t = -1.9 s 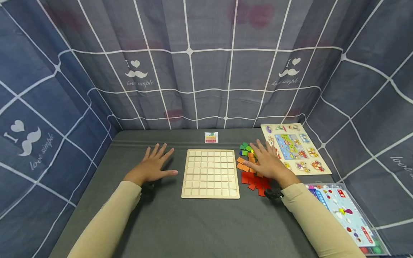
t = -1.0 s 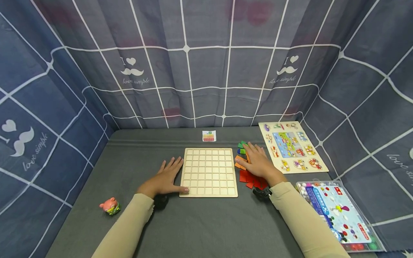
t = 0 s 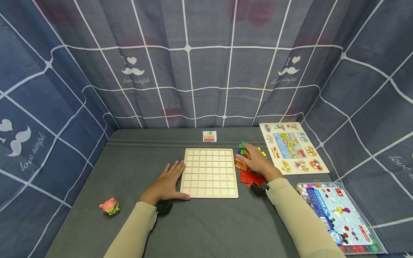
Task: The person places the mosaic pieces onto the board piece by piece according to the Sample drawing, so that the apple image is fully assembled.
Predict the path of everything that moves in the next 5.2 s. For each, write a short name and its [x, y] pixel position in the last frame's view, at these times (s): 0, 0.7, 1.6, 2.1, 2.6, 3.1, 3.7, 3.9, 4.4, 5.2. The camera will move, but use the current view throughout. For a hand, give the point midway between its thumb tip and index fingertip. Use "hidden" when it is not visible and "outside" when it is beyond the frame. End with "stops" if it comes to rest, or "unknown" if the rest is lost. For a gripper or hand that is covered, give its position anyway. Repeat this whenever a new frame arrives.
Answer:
dark green triangular mosaic piece: [243, 143] [243, 143] [244, 143] [244, 142] [244, 142] [245, 142] [239, 142] [235, 143] [226, 145] [218, 147]
right hand: [239, 150] [241, 146] [242, 144] [243, 142] [243, 142] [244, 141] [239, 139] [235, 140] [226, 143] [217, 145]

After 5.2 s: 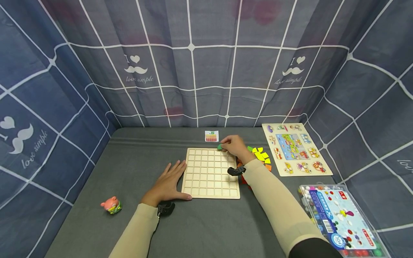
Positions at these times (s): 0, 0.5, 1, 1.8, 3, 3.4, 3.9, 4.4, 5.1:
dark green triangular mosaic piece: [220, 148] [216, 150] [213, 151] stops
right hand: [219, 145] [216, 147] [212, 149] [211, 151] [211, 152] [211, 152] [211, 152] [216, 150] [244, 145]

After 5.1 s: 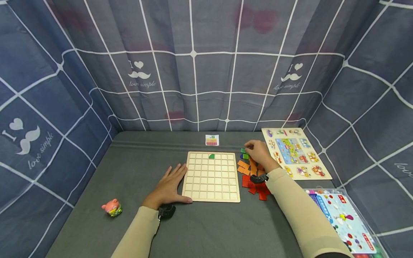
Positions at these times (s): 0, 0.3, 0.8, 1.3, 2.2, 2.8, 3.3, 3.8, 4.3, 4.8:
light green square mosaic piece: [249, 153] [249, 153] [249, 153] [249, 153] [248, 151] [240, 150] [233, 151] [226, 154] [221, 154] [217, 156]
right hand: [244, 148] [248, 152] [248, 152] [248, 153] [247, 152] [239, 151] [232, 153] [224, 155] [220, 156] [216, 158]

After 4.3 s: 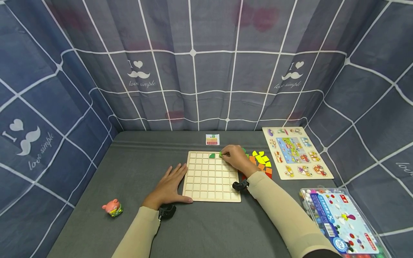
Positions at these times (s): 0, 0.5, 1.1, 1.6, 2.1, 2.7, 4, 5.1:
right hand: [220, 156] [216, 157] [215, 157] [216, 156] [217, 156] [230, 150] [244, 156] [245, 157]

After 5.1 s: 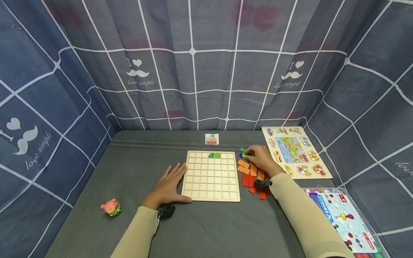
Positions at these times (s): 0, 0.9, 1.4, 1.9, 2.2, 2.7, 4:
light green square mosaic piece: [245, 155] [241, 154] [234, 156] [227, 156] [223, 157] [216, 160] [211, 161]
right hand: [244, 157] [240, 156] [233, 156] [225, 157] [222, 158] [215, 161] [209, 163]

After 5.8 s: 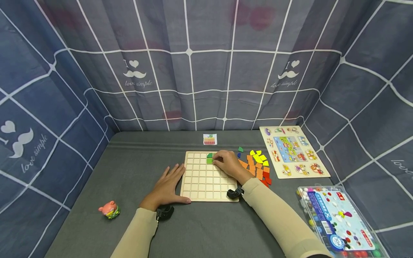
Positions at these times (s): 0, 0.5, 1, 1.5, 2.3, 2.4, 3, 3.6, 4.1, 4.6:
right hand: [211, 162] [222, 151] [234, 149] stops

